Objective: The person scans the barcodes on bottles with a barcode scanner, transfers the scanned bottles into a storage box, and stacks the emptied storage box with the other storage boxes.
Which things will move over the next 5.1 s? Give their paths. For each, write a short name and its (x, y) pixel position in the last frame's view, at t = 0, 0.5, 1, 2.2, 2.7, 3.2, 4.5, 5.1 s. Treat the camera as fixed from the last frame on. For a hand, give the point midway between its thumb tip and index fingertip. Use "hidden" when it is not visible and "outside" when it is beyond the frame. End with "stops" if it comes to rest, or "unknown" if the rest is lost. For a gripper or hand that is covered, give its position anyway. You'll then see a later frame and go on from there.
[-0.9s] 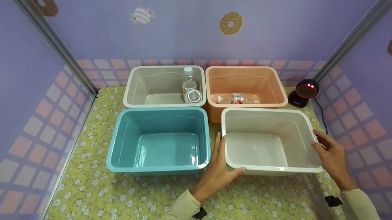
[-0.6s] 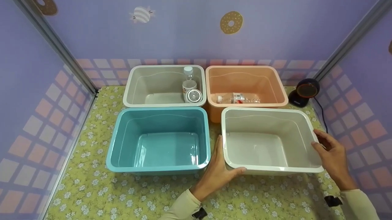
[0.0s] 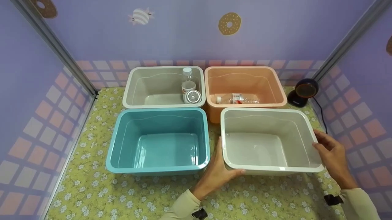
empty white plastic storage box: (269, 141) (273, 138) (275, 137) (281, 128) (278, 122) (270, 116) (224, 114) (206, 115)
left hand: (232, 148) (234, 147) (233, 142) (230, 129) (222, 123) (212, 117) (166, 117) (149, 119)
right hand: (310, 134) (316, 131) (321, 128) (339, 118) (338, 113) (333, 106) (288, 107) (269, 116)

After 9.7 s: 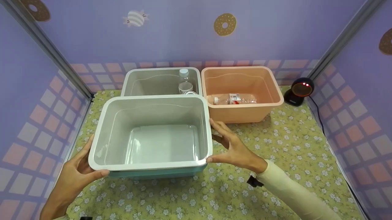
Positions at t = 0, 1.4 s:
left hand: (99, 150) (108, 154)

